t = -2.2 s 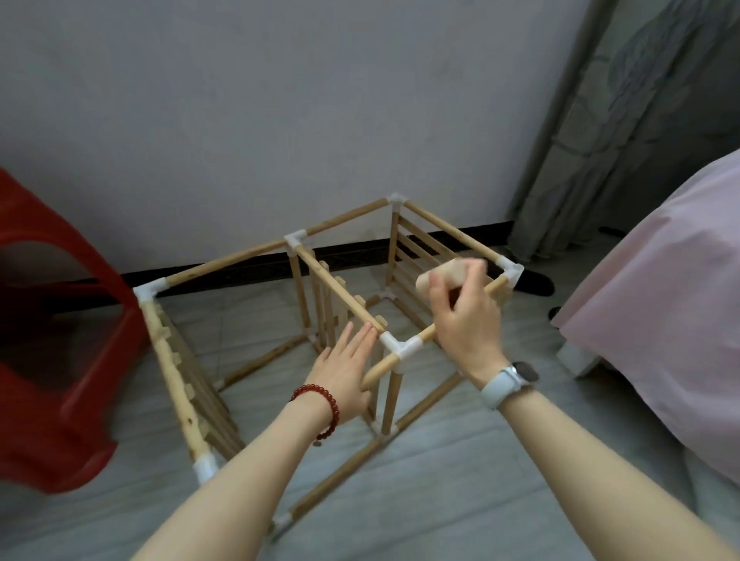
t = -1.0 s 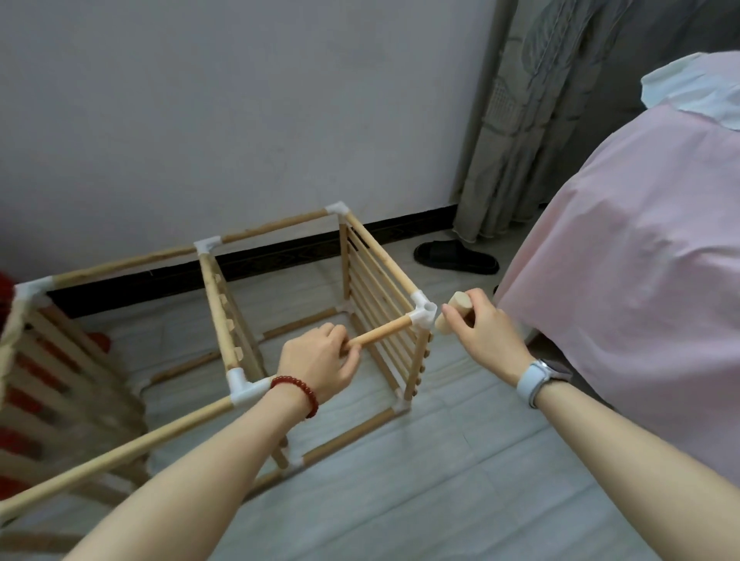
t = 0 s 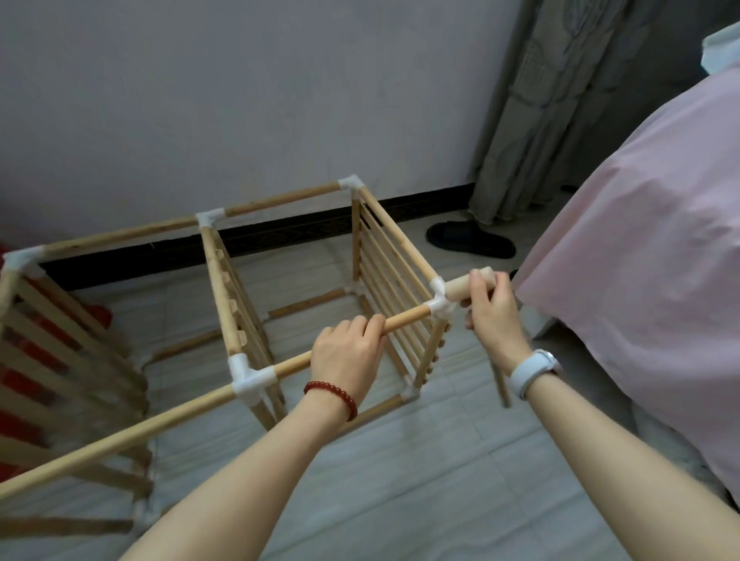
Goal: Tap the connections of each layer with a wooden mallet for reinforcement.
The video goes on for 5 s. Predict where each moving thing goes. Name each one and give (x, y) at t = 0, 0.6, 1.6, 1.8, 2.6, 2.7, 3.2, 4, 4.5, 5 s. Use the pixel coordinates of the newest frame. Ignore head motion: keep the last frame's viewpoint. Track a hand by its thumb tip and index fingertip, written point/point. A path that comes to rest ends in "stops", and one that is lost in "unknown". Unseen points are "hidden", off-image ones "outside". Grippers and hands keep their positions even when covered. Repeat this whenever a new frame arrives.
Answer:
small wooden mallet: (468, 286) (469, 242) (446, 243) (447, 326) (505, 384) (494, 365) (248, 313) (319, 318) (35, 408) (83, 440)
multi-layer wooden shelf: (246, 347) (212, 371) (264, 323) (249, 347) (280, 360) (275, 363) (237, 382) (232, 396) (240, 413) (240, 413)
left hand: (382, 330)/(376, 328) (349, 273)/(354, 251) (389, 301)/(388, 277) (379, 413)/(375, 403) (445, 403)/(434, 392) (430, 406)/(428, 369) (169, 389)/(168, 377) (83, 387)/(83, 363) (118, 440)/(121, 434) (73, 385)/(97, 380)
right hand: (474, 267)/(470, 279) (481, 217)/(472, 238) (446, 224)/(447, 233) (432, 324)/(441, 328) (484, 386)/(508, 388) (468, 361)/(491, 363) (214, 320)/(256, 293) (300, 321)/(321, 302) outside/(31, 387) (45, 467)/(77, 423)

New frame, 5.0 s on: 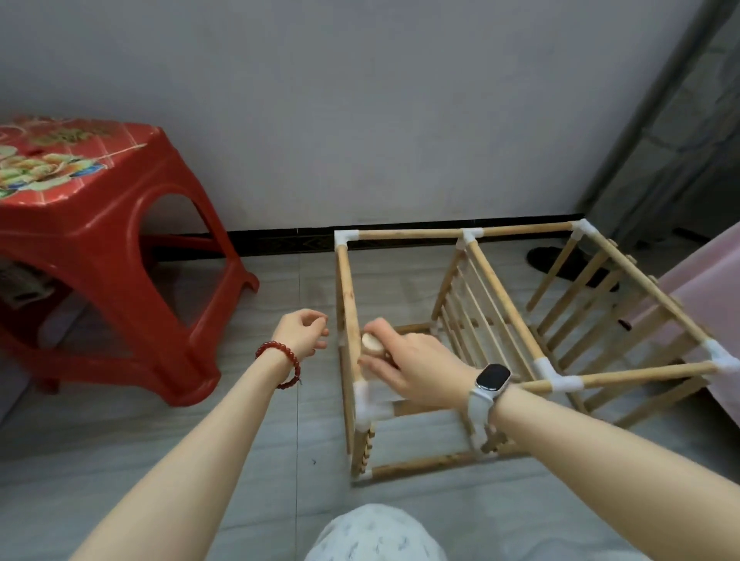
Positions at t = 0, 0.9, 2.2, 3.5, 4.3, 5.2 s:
small wooden mallet: (372, 346) (332, 177) (594, 157) outside (669, 155) (634, 189)
multi-layer wooden shelf: (491, 345) (458, 306) (484, 299) (503, 303) (569, 296) (440, 416)
left hand: (322, 316)/(329, 317) (350, 255)/(342, 246) (502, 235)/(488, 213) (687, 303)/(695, 301) (535, 98)/(519, 102) (470, 226)/(448, 186)
right hand: (358, 356)/(362, 335) (331, 179)/(335, 171) (589, 152)/(601, 149) outside/(718, 305) (668, 165)/(667, 161) (642, 168)/(627, 145)

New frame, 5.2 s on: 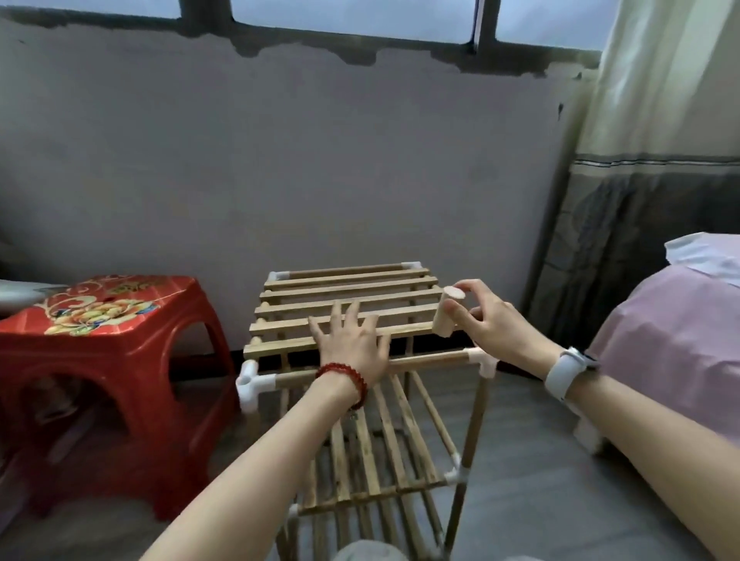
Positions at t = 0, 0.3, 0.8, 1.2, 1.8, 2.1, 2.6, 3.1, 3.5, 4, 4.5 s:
small wooden mallet: (449, 308) (512, 321) (515, 325) (484, 320) (429, 360) (440, 358) (571, 304) (639, 278) (569, 328) (479, 351) (555, 317)
multi-layer wooden shelf: (370, 428) (381, 419) (379, 422) (377, 420) (377, 422) (388, 421) (434, 418) (454, 411) (462, 415) (444, 415) (415, 415)
left hand: (387, 330)/(377, 310) (434, 330)/(425, 309) (430, 336)/(423, 312) (431, 335)/(423, 311) (333, 341)/(322, 329) (330, 343)/(326, 339) (526, 369)/(517, 338) (555, 365)/(541, 331) (500, 346)/(501, 330) (378, 349)/(367, 362) (510, 395)/(500, 373)
right hand: (443, 300)/(446, 289) (505, 315)/(509, 307) (501, 321)/(510, 310) (475, 322)/(480, 306) (416, 362)/(415, 352) (428, 362)/(429, 348) (558, 297)/(567, 295) (633, 263)/(644, 265) (553, 316)/(557, 313) (467, 348)/(471, 342) (542, 308)/(554, 310)

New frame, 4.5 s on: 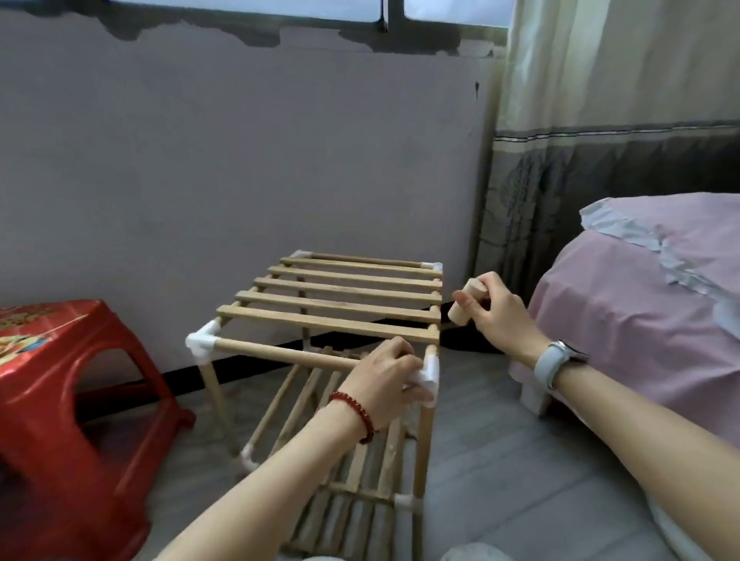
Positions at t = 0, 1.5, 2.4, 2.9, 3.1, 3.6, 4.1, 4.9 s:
small wooden mallet: (469, 297) (387, 345) (424, 326) (437, 261) (431, 331) (270, 276) (3, 311) (16, 341)
multi-layer wooden shelf: (335, 422) (353, 404) (388, 414) (387, 413) (392, 412) (378, 392) stops
left hand: (431, 385)/(422, 362) (259, 349)/(259, 337) (389, 355)/(386, 325) (383, 346)/(384, 322) (385, 351)/(379, 321) (269, 351)/(292, 352) outside outside
right hand: (455, 290)/(468, 290) (367, 350)/(378, 336) (399, 337)/(411, 322) (416, 255)/(433, 252) (411, 341)/(421, 331) (249, 232)/(258, 236) (58, 331)/(66, 316) (14, 376)/(9, 354)

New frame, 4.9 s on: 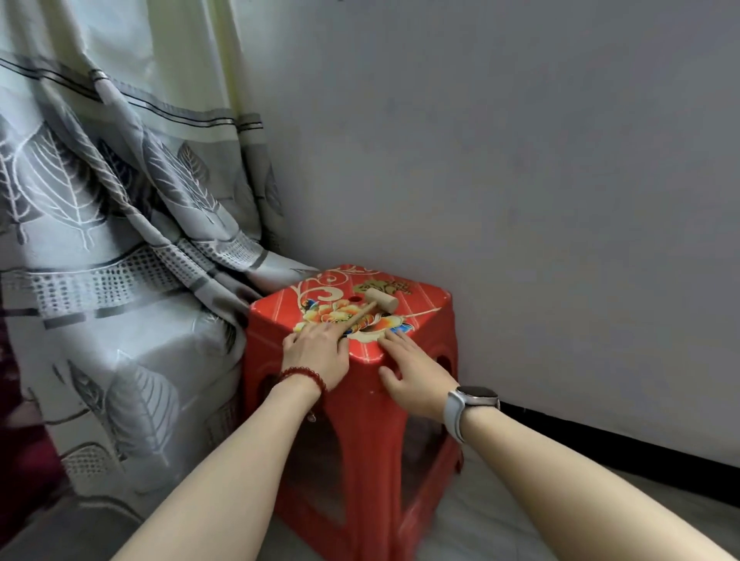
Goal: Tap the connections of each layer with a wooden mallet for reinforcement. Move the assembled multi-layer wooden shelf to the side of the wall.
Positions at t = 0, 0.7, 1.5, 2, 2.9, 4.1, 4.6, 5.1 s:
left hand: (342, 333)/(347, 314) outside outside outside outside unknown

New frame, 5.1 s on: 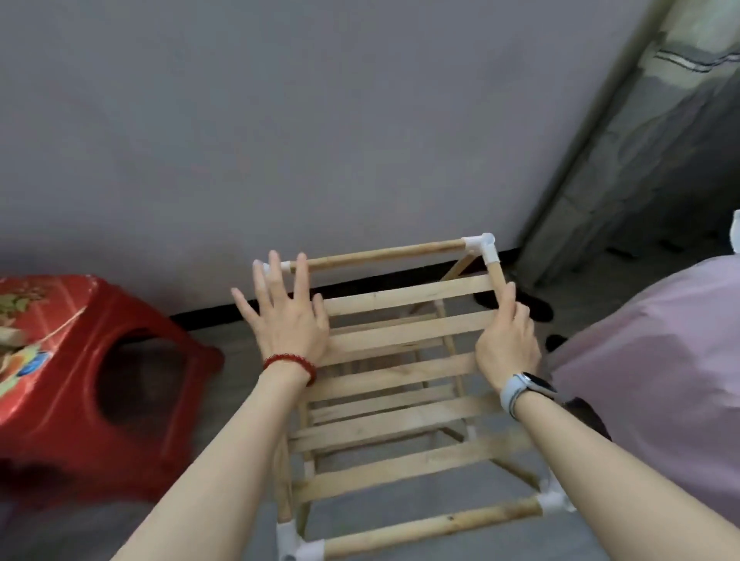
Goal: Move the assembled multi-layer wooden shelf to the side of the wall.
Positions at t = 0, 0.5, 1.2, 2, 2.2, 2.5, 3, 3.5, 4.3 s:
left hand: (313, 294)/(298, 254) (253, 372)/(235, 363) unknown
right hand: (495, 318)/(514, 280) (506, 327)/(511, 330) outside unknown

